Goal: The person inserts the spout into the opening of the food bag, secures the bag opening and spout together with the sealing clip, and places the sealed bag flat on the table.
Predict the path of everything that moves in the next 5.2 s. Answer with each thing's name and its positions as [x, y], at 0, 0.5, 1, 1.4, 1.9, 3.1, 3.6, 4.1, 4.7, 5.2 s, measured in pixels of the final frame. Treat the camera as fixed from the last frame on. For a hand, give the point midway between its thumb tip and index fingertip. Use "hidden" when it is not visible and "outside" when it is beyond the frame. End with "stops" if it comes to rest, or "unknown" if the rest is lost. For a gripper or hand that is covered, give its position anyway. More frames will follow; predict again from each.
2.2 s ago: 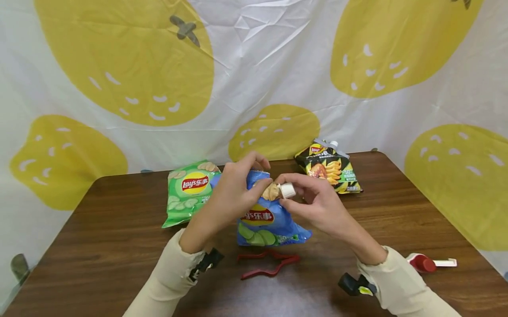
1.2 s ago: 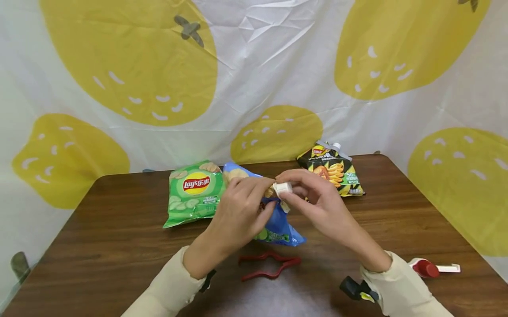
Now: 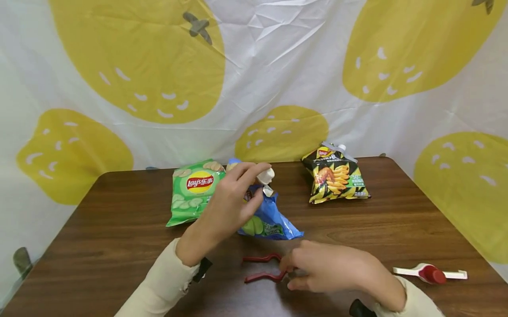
blue Lay's chip bag: [262, 211] [261, 208] [261, 206] [261, 207] [261, 206] [280, 222] [282, 228] stops
white plastic spout: [266, 177] [262, 173] [261, 173] [260, 173] [261, 172] [281, 182] [284, 183] [287, 187] [289, 186] [291, 184]
red sealing clip: [272, 268] [275, 256] [302, 226] [305, 216] [307, 187] [279, 194] [278, 191] [278, 192] stops
left hand: [268, 176] [264, 172] [263, 171] [263, 171] [263, 170] [277, 181] [278, 182] [280, 185] [281, 185] [281, 181]
right hand: [285, 272] [293, 255] [313, 233] [312, 220] [311, 198] [289, 199] [295, 194] [287, 186] stops

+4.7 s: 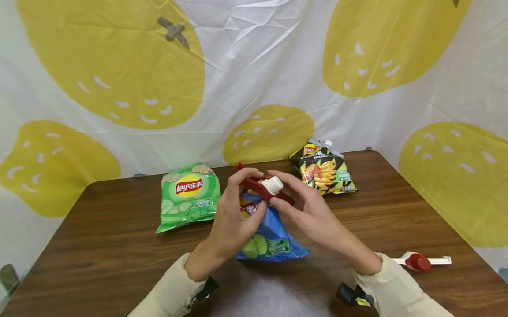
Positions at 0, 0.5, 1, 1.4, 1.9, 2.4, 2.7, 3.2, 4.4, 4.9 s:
blue Lay's chip bag: [267, 229] [264, 227] [258, 232] [256, 234] [257, 235] [257, 236] [254, 235] [253, 236] [250, 228] [247, 227]
white plastic spout: [272, 185] [274, 183] [273, 185] [272, 186] [273, 187] [271, 186] [266, 184] [261, 182] [262, 185] [264, 188]
red sealing clip: [264, 190] [265, 189] [267, 190] [267, 191] [267, 185] [263, 189] [259, 189] [254, 187] [281, 213] [286, 233]
left hand: [264, 184] [263, 180] [261, 178] [262, 179] [263, 178] [261, 178] [258, 176] [254, 174] [257, 176] [261, 179]
right hand: [271, 185] [273, 184] [271, 184] [271, 186] [270, 184] [267, 186] [267, 187] [271, 197] [289, 214] [273, 197]

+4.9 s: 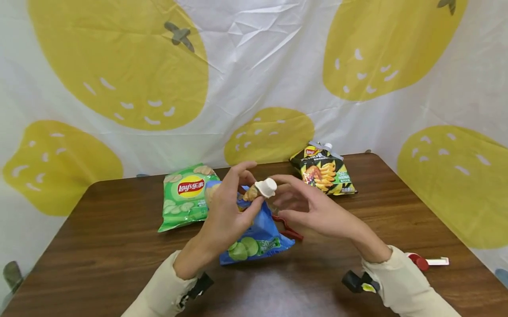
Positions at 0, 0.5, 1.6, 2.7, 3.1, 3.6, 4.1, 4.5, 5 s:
blue Lay's chip bag: [249, 225] [236, 229] [225, 241] [245, 215] [250, 228] [247, 228] [236, 238] [235, 241] [238, 229]
white plastic spout: [266, 188] [271, 199] [270, 199] [276, 196] [276, 196] [281, 205] [273, 211] stops
left hand: [263, 179] [272, 191] [241, 186] [251, 188] [245, 185] [249, 185] [257, 207] [257, 205] [263, 203]
right hand: [274, 197] [269, 198] [271, 199] [275, 195] [276, 195] [270, 203] [264, 209] stops

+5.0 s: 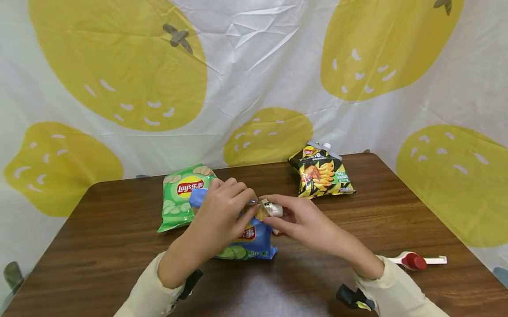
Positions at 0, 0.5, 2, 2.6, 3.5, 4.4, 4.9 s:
blue Lay's chip bag: [237, 229] [238, 229] [252, 226] [252, 231] [256, 227] [250, 220] [247, 215]
white plastic spout: [272, 209] [271, 205] [280, 198] [274, 195] [274, 195] [261, 185] [258, 182]
red sealing clip: [277, 232] [277, 232] [277, 232] [277, 232] [277, 232] [280, 224] [276, 218]
left hand: [261, 203] [260, 201] [271, 199] [269, 200] [270, 195] [261, 185] [258, 180]
right hand: [263, 208] [269, 198] [271, 200] [273, 192] [276, 191] [285, 215] [291, 228]

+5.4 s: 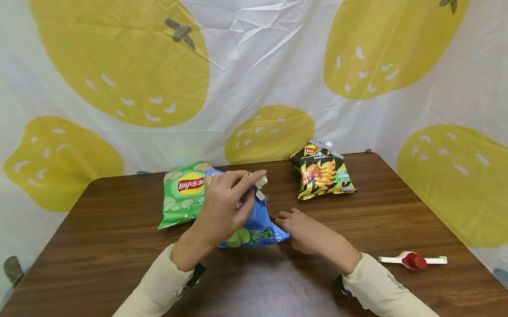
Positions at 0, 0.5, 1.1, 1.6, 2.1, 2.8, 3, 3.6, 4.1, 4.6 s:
blue Lay's chip bag: [249, 215] [250, 215] [254, 218] [256, 215] [262, 224] [262, 228] [264, 229] [259, 223] stops
white plastic spout: [260, 181] [257, 179] [257, 176] [255, 174] [269, 182] [275, 189] [273, 186] [276, 190] [280, 196] [281, 193]
red sealing clip: [275, 220] [284, 195] [270, 204] [264, 199] [265, 190] [267, 191] [266, 189] [270, 192] [269, 192] [270, 186]
left hand: [261, 180] [257, 177] [254, 173] [252, 170] [264, 178] [271, 189] [269, 187] [269, 185] [272, 190] [271, 184]
right hand: [284, 225] [292, 205] [279, 212] [279, 211] [279, 204] [273, 193] stops

